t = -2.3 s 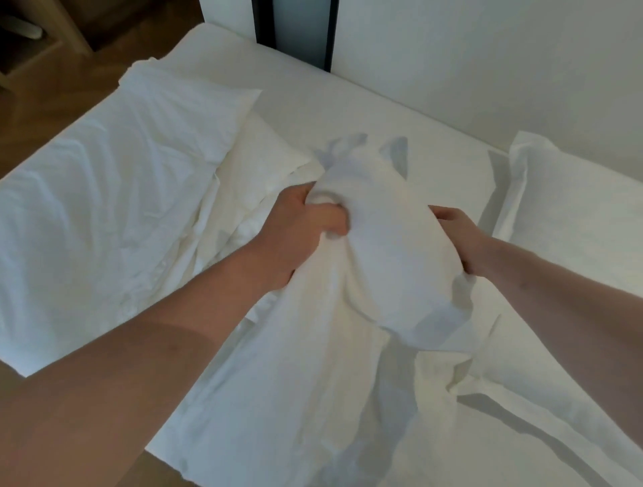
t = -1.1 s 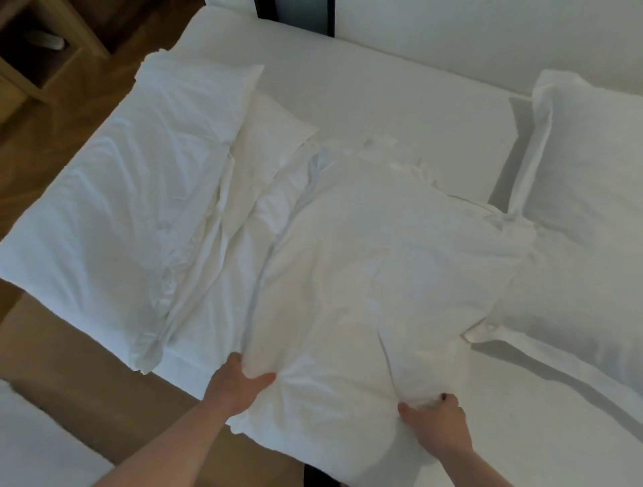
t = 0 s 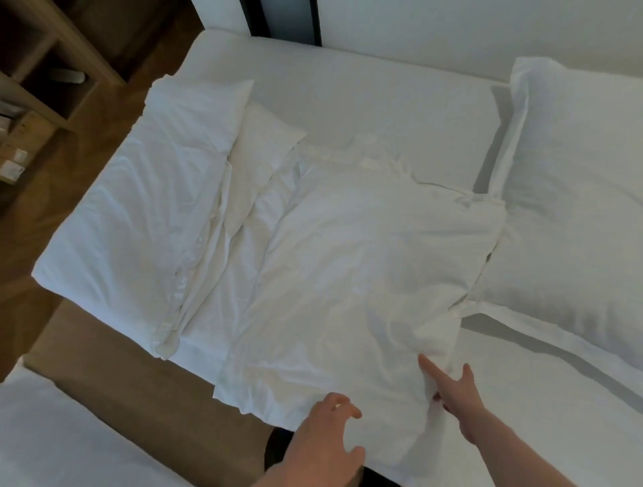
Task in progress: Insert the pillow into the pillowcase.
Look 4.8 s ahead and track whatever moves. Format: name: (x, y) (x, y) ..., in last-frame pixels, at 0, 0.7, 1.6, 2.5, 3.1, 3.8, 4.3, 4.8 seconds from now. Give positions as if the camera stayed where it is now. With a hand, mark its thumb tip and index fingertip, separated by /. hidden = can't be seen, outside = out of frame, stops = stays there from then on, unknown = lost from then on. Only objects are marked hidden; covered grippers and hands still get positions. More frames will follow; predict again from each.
white duvet: (276, 256) (255, 253) (197, 220) (162, 203) (162, 203) (157, 207) (116, 179) (125, 179)
left hand: (366, 441)/(366, 413) (370, 458)/(361, 379) (117, 291)/(120, 289) (19, 266)/(17, 257) (45, 206)/(46, 191) (114, 136)/(117, 147) (62, 117)/(63, 128) (133, 114)/(142, 87)
right hand: (418, 353)/(466, 363) (389, 351)/(395, 343) (267, 198)/(300, 201) (149, 218)/(169, 197) (162, 221)/(197, 199) (200, 219)/(222, 236) (150, 190)/(147, 199) (120, 184)/(165, 153)

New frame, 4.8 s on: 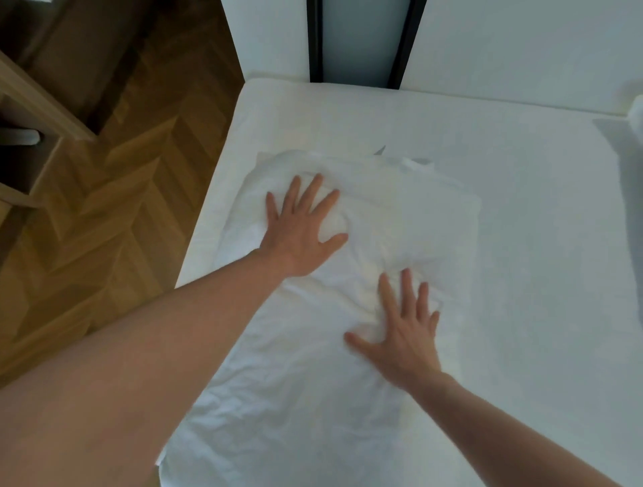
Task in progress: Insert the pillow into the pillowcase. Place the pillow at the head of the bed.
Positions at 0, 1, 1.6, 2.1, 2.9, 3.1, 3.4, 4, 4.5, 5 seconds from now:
white duvet: (327, 316) (340, 295) (326, 305) (319, 312) (329, 319) (323, 325) (349, 335) (311, 279) stops
left hand: (346, 233)/(336, 191) (333, 228)/(311, 195) (372, 210)/(358, 212) (355, 175)/(337, 162) (253, 361)/(226, 364) (257, 375)/(234, 374) (293, 403)/(252, 409) outside unknown
right hand: (346, 333)/(386, 274) (318, 319)/(349, 290) (319, 330)/(349, 294) (388, 368)/(420, 333) (416, 392)/(429, 399) (439, 405)/(447, 404) (512, 406)/(517, 404) outside unknown

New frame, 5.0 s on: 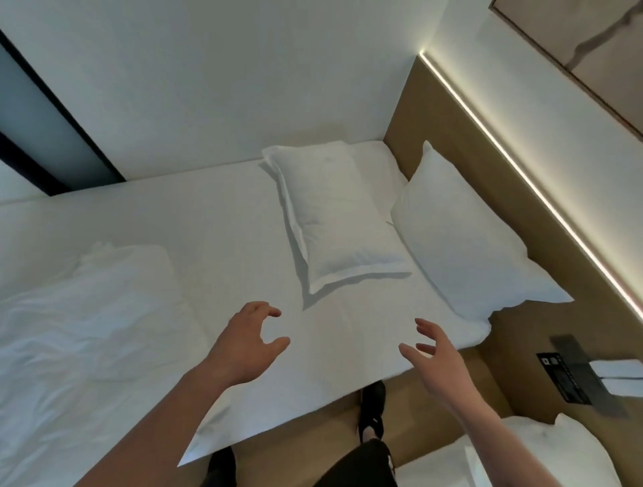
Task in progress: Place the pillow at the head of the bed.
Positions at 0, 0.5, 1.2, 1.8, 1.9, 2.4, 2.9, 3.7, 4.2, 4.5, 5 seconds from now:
white pillow with flat border: (337, 213) (337, 213) (342, 215) (343, 213) (343, 210) (310, 183) (353, 282) (350, 284) (291, 260) (259, 284) (259, 240)
plump white pillow: (464, 241) (464, 241) (460, 241) (431, 240) (435, 231) (385, 181) (338, 208) (338, 206) (283, 185) (233, 224) (232, 233)
left hand: (286, 336)/(280, 312) (374, 277)/(359, 266) (340, 260)/(305, 259) (333, 259)/(328, 265) (342, 259)/(335, 266) (333, 201)/(343, 220) (331, 237)/(303, 247) (322, 238)/(311, 242) (247, 193)/(235, 202) (217, 264)/(198, 273) (178, 331)/(166, 321)
right hand: (400, 344)/(416, 318) (489, 273)/(496, 255) (468, 253)/(502, 234) (445, 235)/(449, 238) (446, 222)/(451, 226) (416, 165)/(421, 157) (376, 220)/(388, 226) (372, 222)/(385, 230) (328, 184)/(336, 194) (276, 232)/(292, 225) (229, 296)/(232, 273)

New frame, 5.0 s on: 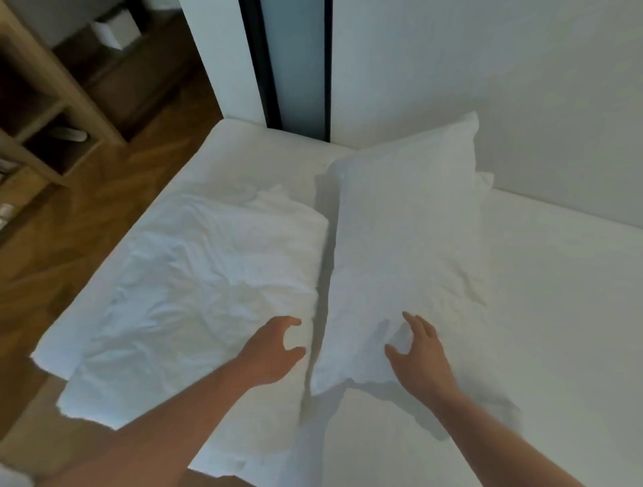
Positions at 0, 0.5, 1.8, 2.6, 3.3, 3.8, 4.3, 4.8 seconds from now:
white duvet: (206, 306) (206, 306) (200, 306) outside outside outside outside (631, 423)
left hand: (304, 346)/(298, 320) (116, 303)/(92, 297) (115, 298)/(120, 299) outside unknown
right hand: (388, 348)/(406, 316) (265, 341)/(294, 325) (259, 311)/(276, 316) outside unknown

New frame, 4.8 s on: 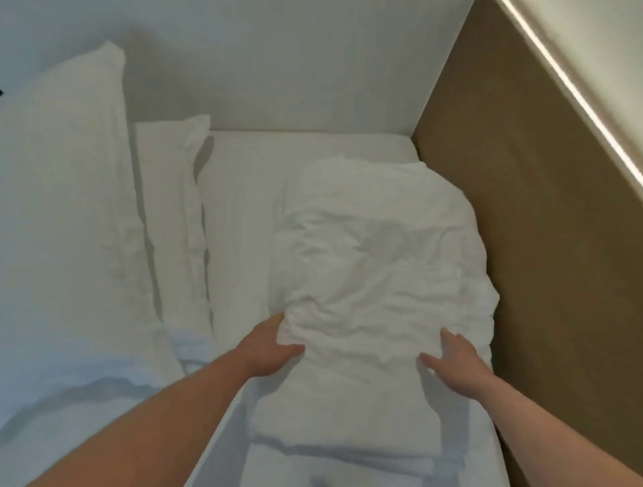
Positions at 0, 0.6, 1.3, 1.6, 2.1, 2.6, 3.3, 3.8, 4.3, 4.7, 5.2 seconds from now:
white duvet: (377, 306) outside stops
white pillow with flat border: (173, 241) (173, 241) (162, 208) (142, 260) (99, 371) outside (297, 211) (313, 208) stops
plump white pillow: (65, 241) (65, 241) (88, 233) (118, 243) (85, 227) (41, 139) (423, 248) (418, 275) (428, 275) (447, 253) (434, 268)
left hand: (307, 342)/(283, 311) (131, 337)/(123, 299) outside (4, 303)/(47, 313) outside outside (358, 255)/(311, 272) (395, 345)/(334, 324) (390, 263)/(389, 267) (391, 199)/(388, 200) (346, 267)/(296, 274)
right hand: (419, 351)/(444, 329) (278, 340)/(302, 299) (96, 276)/(172, 268) (135, 287)/(193, 303) (111, 253)/(130, 264) (175, 117)/(153, 123) (566, 340)/(555, 360) (507, 281)/(529, 270) (541, 272)/(525, 291) (618, 193)/(589, 206) (549, 251)/(562, 236)

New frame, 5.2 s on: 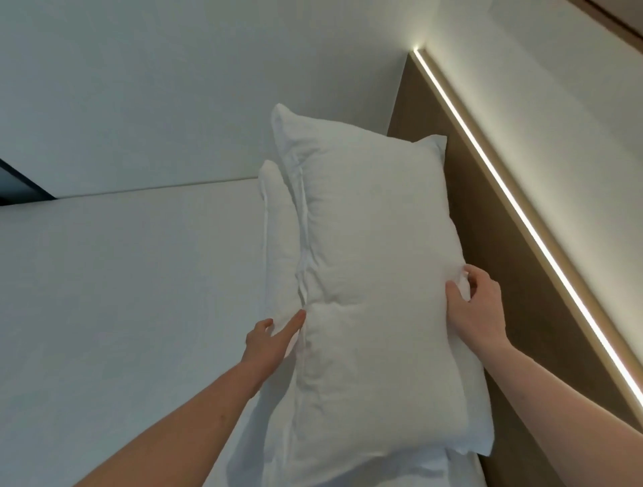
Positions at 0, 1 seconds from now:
white pillow with flat border: (281, 271) (273, 304)
plump white pillow: (382, 296) (387, 276)
left hand: (302, 311)/(273, 315) (318, 342)/(315, 336)
right hand: (449, 282)/(462, 268) (346, 311)/(375, 269)

